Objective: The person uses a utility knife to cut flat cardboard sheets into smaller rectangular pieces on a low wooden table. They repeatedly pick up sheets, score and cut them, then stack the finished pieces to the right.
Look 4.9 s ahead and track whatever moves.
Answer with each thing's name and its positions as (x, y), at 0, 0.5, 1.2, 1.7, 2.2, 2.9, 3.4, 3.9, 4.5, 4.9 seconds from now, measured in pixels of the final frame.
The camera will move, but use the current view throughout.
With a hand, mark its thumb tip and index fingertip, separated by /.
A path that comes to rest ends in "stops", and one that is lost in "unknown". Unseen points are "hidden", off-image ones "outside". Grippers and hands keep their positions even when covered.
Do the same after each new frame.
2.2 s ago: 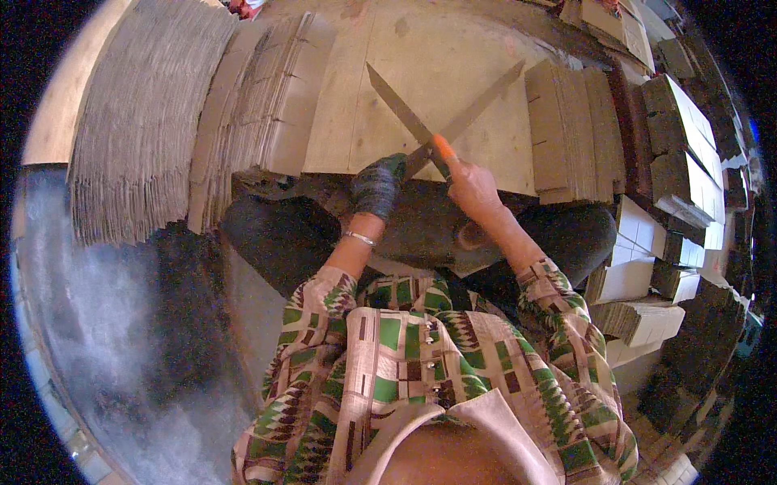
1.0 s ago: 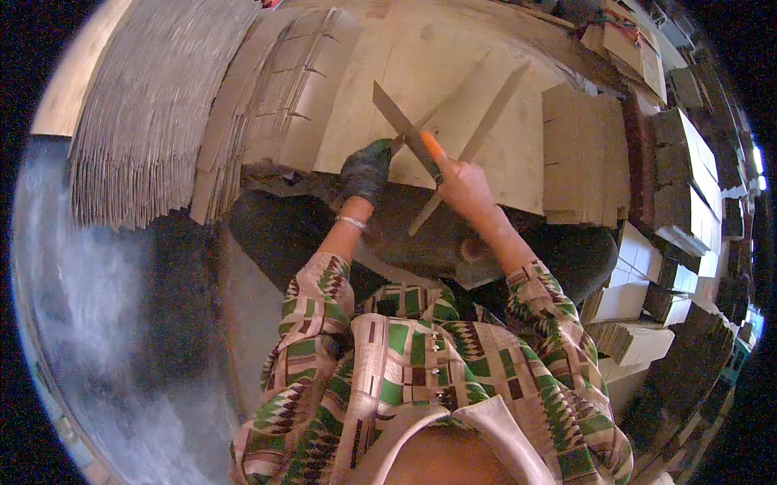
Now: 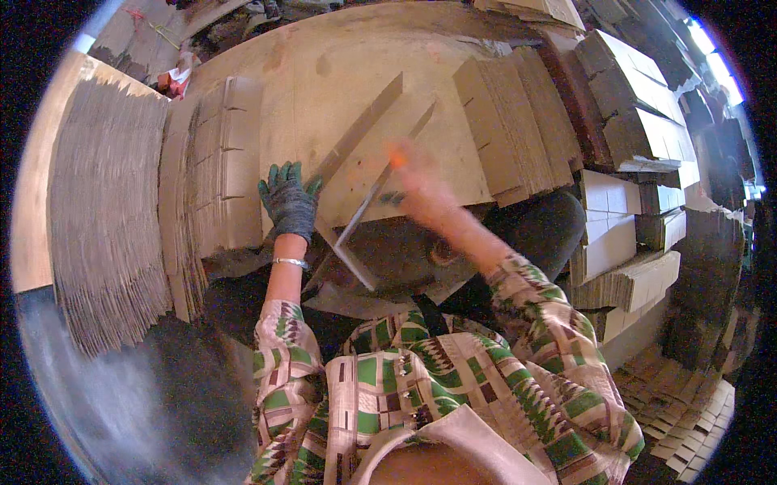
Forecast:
short slotted cardboard strip: (325, 233) (298, 229) stops
long slotted cardboard strip: (373, 194) (367, 173) (371, 175) (376, 180) (365, 195) (365, 195) (365, 195) (357, 199) (365, 187) (366, 190)
long slotted cardboard strip: (333, 164) (318, 166) (318, 166) (318, 166) (315, 170) (319, 168) (322, 160) stops
short slotted cardboard strip: (481, 127) (492, 71) (492, 75) (377, 110) (374, 116) (360, 123) (367, 131) stops
short slotted cardboard strip: hidden hidden hidden hidden hidden hidden (472, 117) (386, 109) (345, 147) (351, 163)
left hand: (313, 181)/(297, 164) (385, 158)/(377, 155) (379, 158)/(373, 162) (388, 162)/(382, 165) (339, 136)/(334, 142) (334, 138)/(331, 143) (350, 157)/(327, 142) (357, 205)/(350, 207) (360, 200)/(357, 203) (363, 199)/(357, 200)
right hand: (404, 183)/(393, 151) (510, 130)/(516, 113) (511, 121)/(512, 100) (421, 165)/(410, 119) (423, 175)/(410, 128) (411, 170)/(388, 129) (486, 135)/(488, 101) (439, 168)/(428, 120) (397, 206)/(374, 159) (388, 199)/(364, 163)

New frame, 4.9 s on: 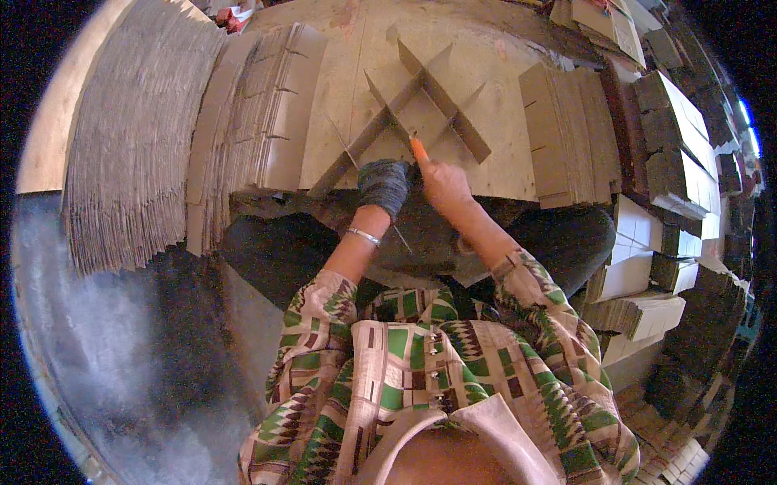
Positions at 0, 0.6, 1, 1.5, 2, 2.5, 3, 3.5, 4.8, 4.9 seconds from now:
assembled cardboard divider: hidden (408, 127) (197, 91) (193, 139) (196, 114) stops
short slotted cardboard strip: hidden hidden hidden hidden (553, 143) (562, 110) (549, 108) (395, 116) (380, 146) (380, 150)
long slotted cardboard strip: hidden hidden hidden hidden (282, 120) (278, 120) (361, 116) (428, 126) (438, 150) (434, 159)
left hand: (409, 174)/(401, 174) (409, 162)/(401, 141) (217, 116)/(205, 101) (223, 144)/(208, 131) (266, 130)/(241, 126) (271, 160)/(262, 154) (335, 158)/(329, 152) (388, 170)/(385, 165) (355, 158)/(355, 152) (357, 159)/(357, 154)
right hand: (434, 179)/(418, 139) (418, 143)/(411, 140) (423, 168)/(420, 162) (429, 207)/(423, 197) (479, 200)/(479, 179) (575, 154)/(584, 134) (563, 152)/(571, 126) (440, 171)/(425, 124) (415, 175)/(391, 136) (415, 177)/(391, 138)

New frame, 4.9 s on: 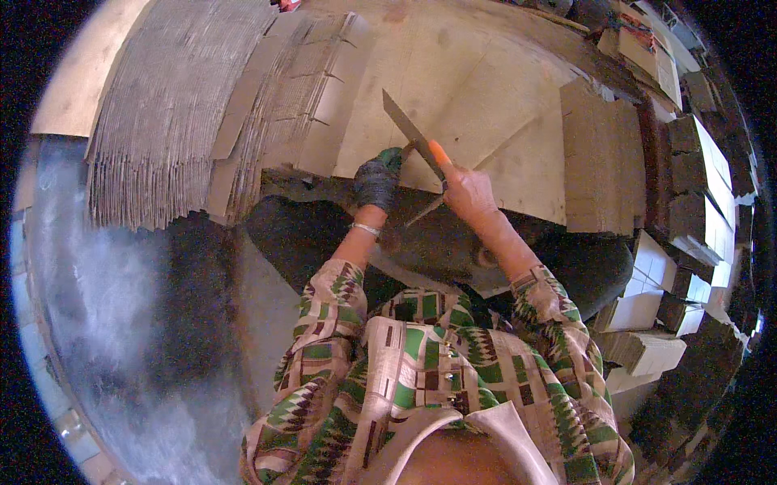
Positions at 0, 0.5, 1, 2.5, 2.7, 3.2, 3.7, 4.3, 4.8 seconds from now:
short slotted cardboard strip: (425, 152) (433, 160) (425, 191) (397, 179) stops
long slotted cardboard strip: (474, 169) (484, 172) (462, 179) (453, 157) (458, 157) (459, 153) (450, 174) stops
long slotted cardboard strip: (422, 133) (435, 131) (427, 134) (406, 133) stops
short slotted cardboard strip: hidden hidden (579, 152) (484, 84) (489, 94) (486, 99) (483, 107) (483, 113) (479, 114)
left hand: (398, 156)/(398, 151) (408, 158)/(397, 151) (415, 135)/(404, 121) (469, 148)/(463, 148) (467, 148)/(463, 151) (472, 144)/(463, 144) (432, 110)/(426, 114) stops
right hand: (452, 183)/(435, 142) (451, 191)/(432, 153) (482, 188)/(467, 164) (516, 168)/(521, 120) (512, 171)/(511, 124) (508, 179)/(507, 131) (502, 178)/(497, 127) (501, 183)/(491, 134) (499, 179)/(488, 134)

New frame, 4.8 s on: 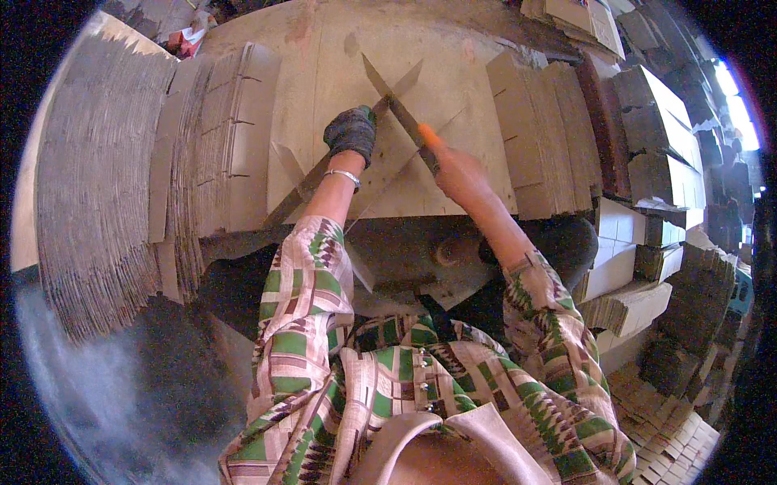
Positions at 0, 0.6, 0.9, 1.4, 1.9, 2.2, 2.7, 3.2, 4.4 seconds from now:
long slotted cardboard strip: (388, 184) (388, 184) (379, 183) (389, 170) (386, 167) (390, 170) (387, 178) (387, 178) hidden
short slotted cardboard strip: (516, 127) (533, 115) (455, 96) (378, 123) (369, 130) (374, 135) (374, 142) (377, 148) hidden
left hand: (369, 115)/(365, 120) (379, 192)/(364, 175) (380, 183)/(374, 185) (386, 175)/(384, 177) (383, 173)/(381, 175) (384, 176)/(381, 177) (342, 135)/(334, 130) (337, 133)/(307, 123) (215, 159)/(185, 150)
right hand: (445, 169)/(426, 126) (549, 148)/(558, 130) (487, 157)/(491, 110) (428, 185)/(412, 141) (414, 174)/(393, 135) (421, 182)/(400, 143) (420, 191)/(399, 153) (427, 190)/(414, 144) (373, 199)/(369, 194)

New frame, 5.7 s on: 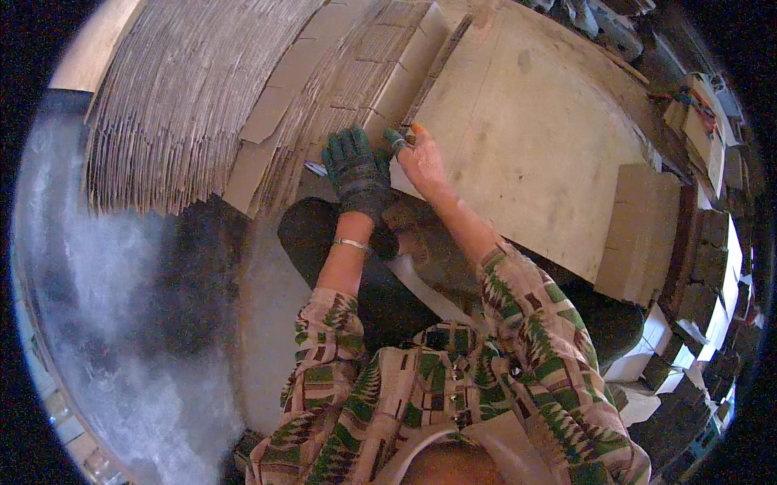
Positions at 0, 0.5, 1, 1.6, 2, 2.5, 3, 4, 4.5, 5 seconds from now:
bundle of slotted cardboard strips: (422, 87) (412, 85) (428, 91) (469, 130) (490, 188) (405, 78) (384, 74) (382, 73) hidden hidden
short slotted cardboard strip: hidden hidden hidden hidden hidden hidden (625, 225) (591, 178) (530, 138) (505, 143)
long slotted cardboard strip: hidden hidden hidden hidden hidden hidden hidden (388, 92) (421, 91) (517, 157)
left hand: (380, 153)/(358, 128) (391, 161)/(375, 134) (379, 153)/(375, 137) (420, 168)/(404, 138) (470, 175)/(490, 151) (406, 109)/(373, 93) (383, 110)/(344, 79) (365, 121)/(356, 121) (392, 121)/(389, 115) (460, 194)/(461, 183)
right hand: (400, 148)/(411, 126) (398, 140)/(411, 122) (401, 145)/(418, 139) (474, 186)/(481, 172) (565, 269)/(559, 236) (552, 249)/(563, 210) (560, 252)/(568, 215) (587, 238)/(604, 204) (531, 220)/(558, 176) (516, 217)/(530, 168)

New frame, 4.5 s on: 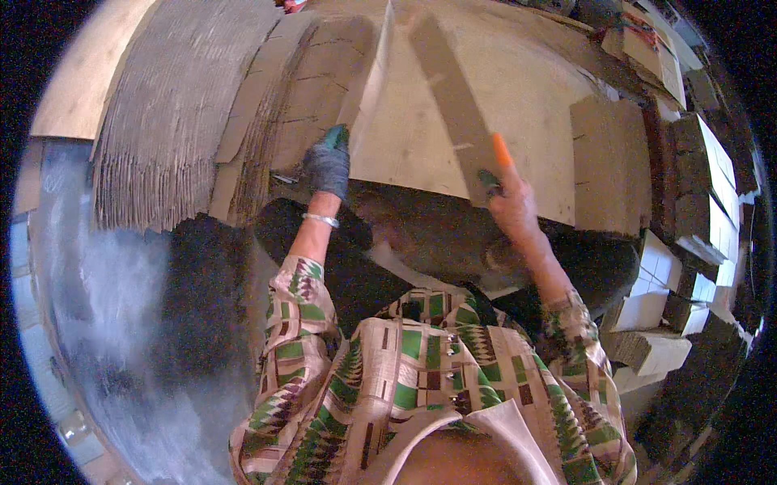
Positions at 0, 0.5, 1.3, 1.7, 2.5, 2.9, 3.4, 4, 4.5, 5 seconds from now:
short slotted cardboard strip: (459, 109) (440, 123) (436, 142) (412, 135) (422, 161) (455, 191) (401, 196) (389, 188) stops
long slotted cardboard strip: (362, 103) (466, 138) (477, 157) (467, 154) (474, 175) (480, 174) (464, 177) (462, 160) (470, 166) (470, 166)
long slotted cardboard strip: hidden hidden (329, 110) (400, 121) (433, 138) (443, 131) (423, 131) (417, 133) (417, 133) (423, 135)
short slotted cardboard strip: hidden hidden hidden hidden hidden (584, 156) (584, 156) (542, 100) (491, 108) (494, 114)
left hand: (342, 136)/(339, 132) (421, 187)/(421, 177) (318, 153)/(304, 140) (374, 154)/(371, 147) (401, 166)/(397, 159) (435, 136)/(415, 111) (417, 144)/(399, 121) (470, 150)/(464, 151) (473, 130)/(465, 120) (447, 111)/(442, 116)
right hand: (491, 189)/(500, 137) (476, 190)/(472, 139) (454, 168)/(441, 128) (450, 178)/(433, 130) (443, 192)/(426, 154) (494, 182)/(484, 151) (547, 167)/(558, 144) (552, 160)/(568, 120) (507, 174)/(513, 123) (509, 172)/(509, 122)

